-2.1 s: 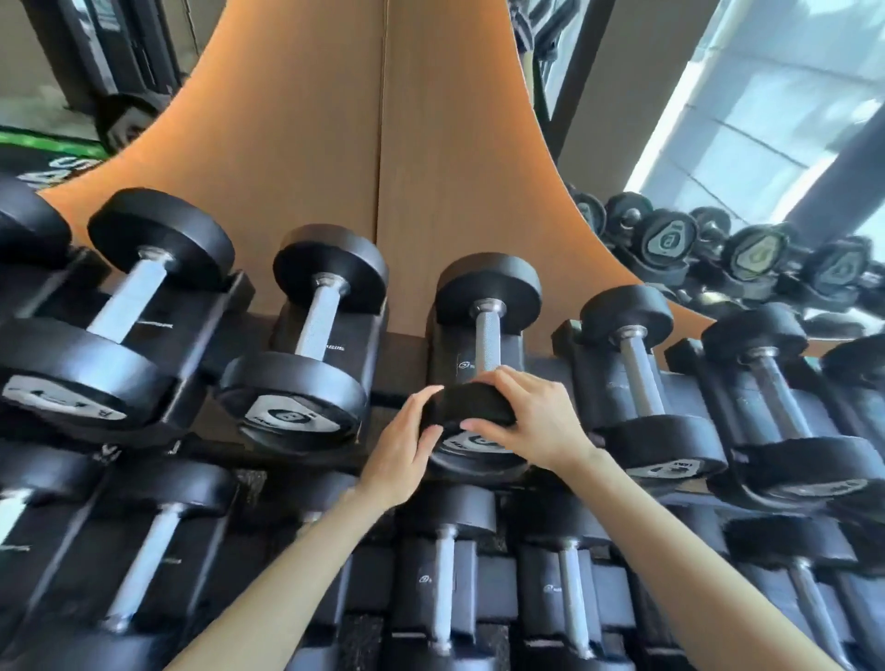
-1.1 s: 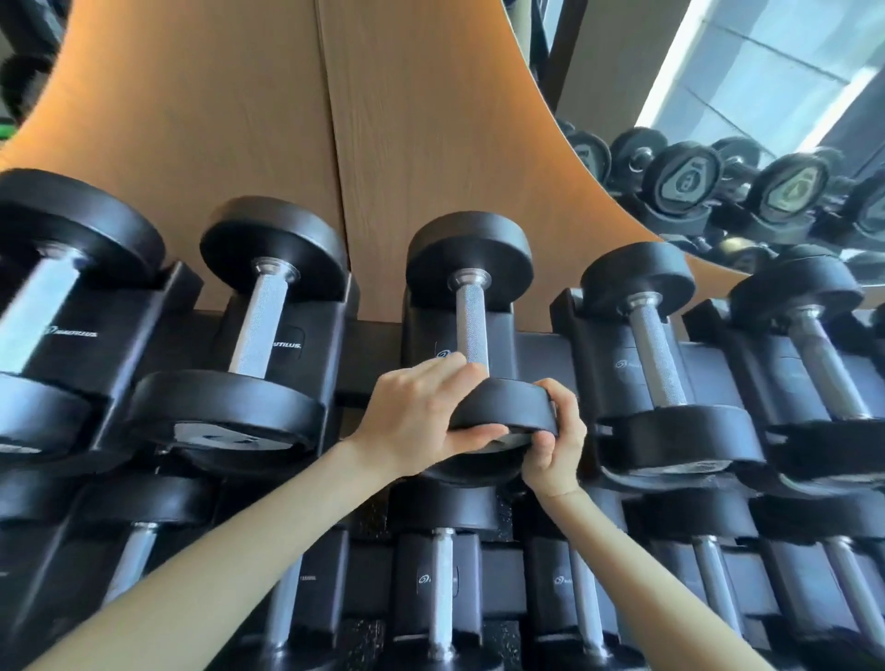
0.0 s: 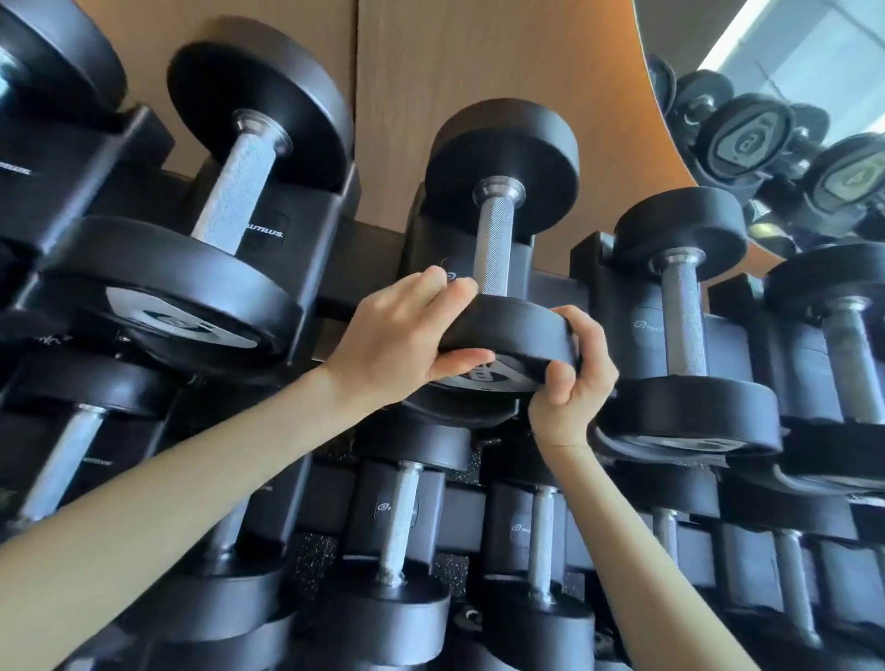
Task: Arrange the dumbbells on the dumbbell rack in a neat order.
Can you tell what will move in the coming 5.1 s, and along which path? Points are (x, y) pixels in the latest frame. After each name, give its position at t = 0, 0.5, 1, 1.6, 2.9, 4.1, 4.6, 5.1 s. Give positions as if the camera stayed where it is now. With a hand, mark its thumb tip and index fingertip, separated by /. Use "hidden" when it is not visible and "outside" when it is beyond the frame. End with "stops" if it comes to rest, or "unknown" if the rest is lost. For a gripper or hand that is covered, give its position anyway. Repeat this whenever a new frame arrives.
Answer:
black dumbbell marked 8: (224, 201) (224, 201) (224, 201) (224, 201) (224, 201) (243, 200) (241, 197) (238, 193)
left hand: (494, 332)/(463, 280) (436, 338)/(427, 286) (471, 327)/(451, 291) (452, 333)/(433, 288) outside/(17, 244) (121, 249)/(136, 218) (110, 261)/(135, 222) (31, 220)/(135, 219)
right hand: (578, 347)/(549, 312) (548, 347)/(545, 309) (522, 328)/(531, 306) (500, 333)/(516, 312) (166, 390)/(223, 303) (176, 246)/(253, 245) (155, 282)/(202, 243) (59, 240)/(150, 212)

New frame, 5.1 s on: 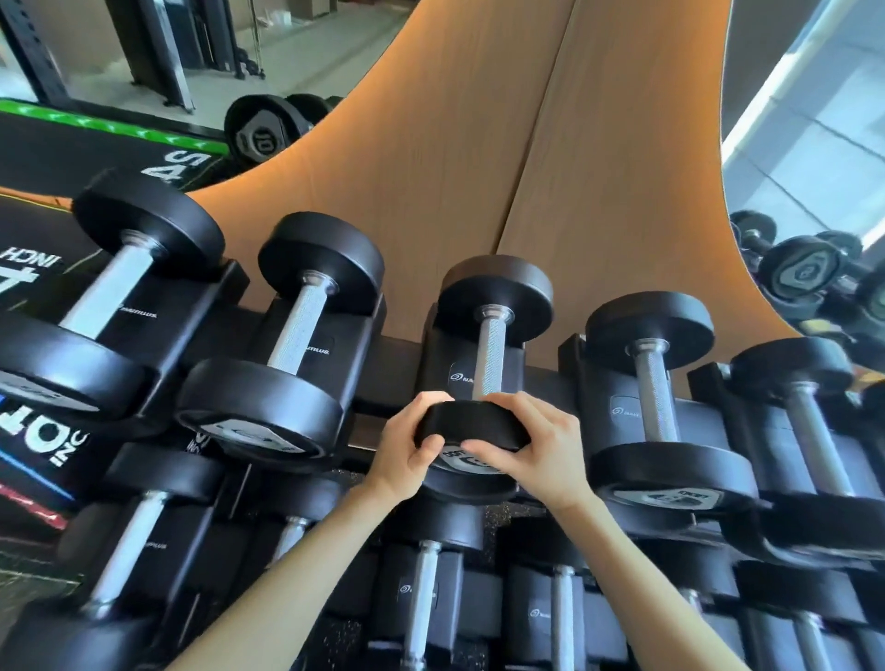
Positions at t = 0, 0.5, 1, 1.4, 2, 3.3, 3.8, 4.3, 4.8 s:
black dumbbell marked 10: (293, 340) (293, 340) (293, 340) (293, 340) (293, 340) (287, 330) (273, 331) (281, 337) (274, 327)
left hand: (445, 418)/(458, 400) (505, 422)/(474, 393) (434, 428)/(437, 409) (396, 478)/(402, 420) outside/(202, 596) (254, 410)/(256, 353) (183, 387)/(212, 354) (217, 411)/(229, 359) (253, 403)/(246, 359)
right hand: (464, 431)/(486, 401) (535, 418)/(527, 402) (532, 446)/(531, 421) (498, 506)/(532, 436) outside/(460, 591) (278, 426)/(308, 376) (210, 399)/(278, 356) (262, 414)/(295, 364) (285, 423)/(293, 360)

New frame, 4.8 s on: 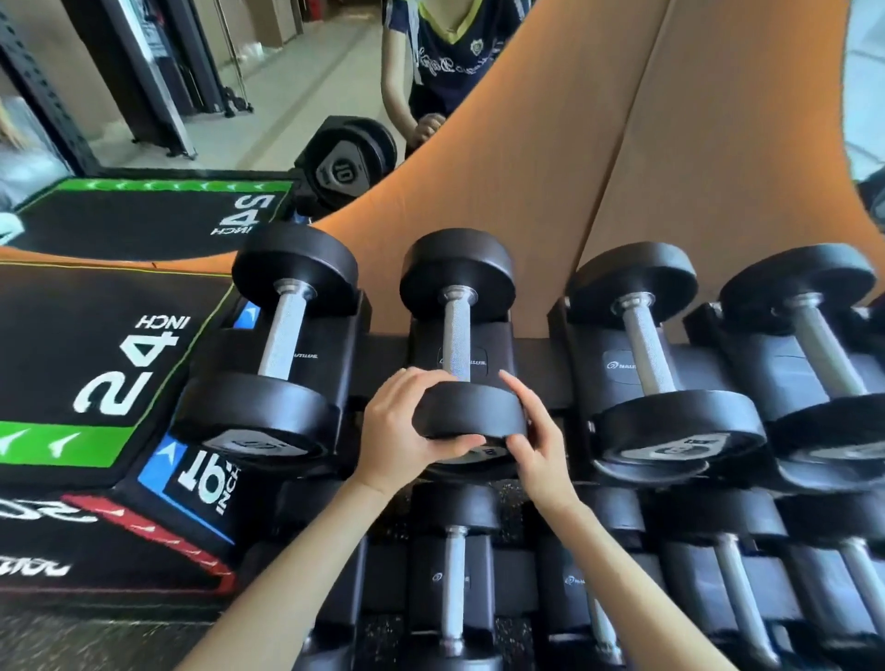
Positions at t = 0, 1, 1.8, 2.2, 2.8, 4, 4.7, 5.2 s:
left hand: (488, 421)/(450, 381) (458, 429)/(444, 381) (449, 415)/(427, 390) (383, 494)/(371, 433) (142, 603)/(161, 533) (175, 407)/(215, 377) (192, 420)/(207, 373) (190, 401)/(211, 379)
right hand: (504, 435)/(495, 375) (489, 427)/(482, 377) (490, 413)/(494, 398) (497, 454)/(508, 387) (302, 618)/(352, 533) (184, 421)/(230, 373) (254, 413)/(288, 384) (188, 418)/(236, 370)

